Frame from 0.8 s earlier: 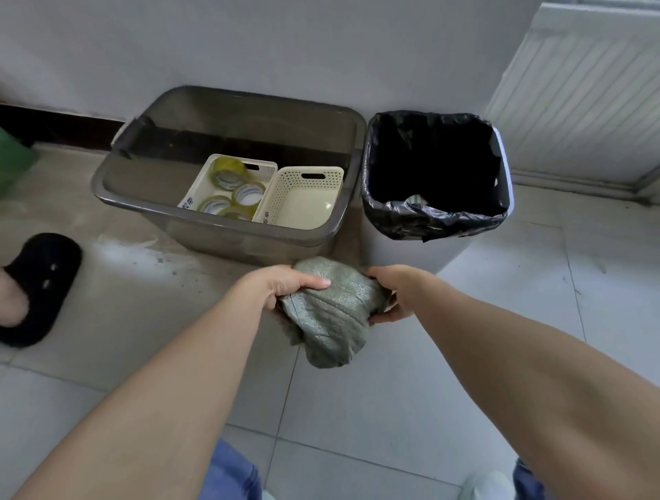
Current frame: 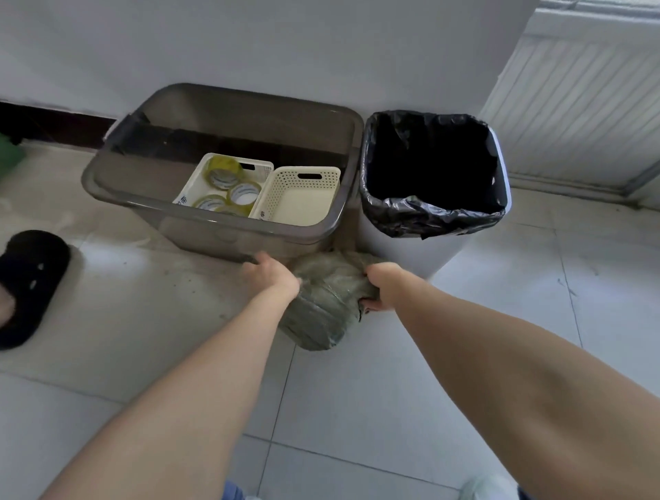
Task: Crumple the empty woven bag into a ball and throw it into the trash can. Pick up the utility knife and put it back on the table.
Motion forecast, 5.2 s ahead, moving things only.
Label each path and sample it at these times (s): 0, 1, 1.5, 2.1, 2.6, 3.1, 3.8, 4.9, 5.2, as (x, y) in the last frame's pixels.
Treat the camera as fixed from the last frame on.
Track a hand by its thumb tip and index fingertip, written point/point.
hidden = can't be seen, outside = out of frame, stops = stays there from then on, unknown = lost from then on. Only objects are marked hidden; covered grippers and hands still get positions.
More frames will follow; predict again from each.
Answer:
crumpled gray-green woven bag: (326, 300) (358, 283) (358, 283) (358, 283) hidden hidden hidden hidden hidden
left hand: (304, 277)/(266, 263) (342, 221)/(351, 219) unknown
right hand: (355, 277)/(365, 285) (408, 209)/(406, 214) unknown

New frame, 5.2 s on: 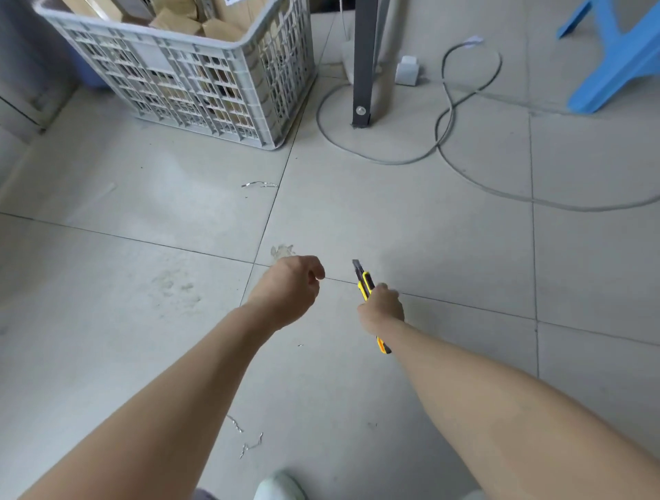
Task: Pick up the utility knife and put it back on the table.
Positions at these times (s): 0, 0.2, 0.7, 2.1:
yellow and black utility knife: (370, 302) (397, 238) hidden hidden
left hand: (311, 273)/(322, 276) (320, 227)/(337, 231) unknown
right hand: (369, 307)/(377, 298) (405, 242)/(407, 235) unknown

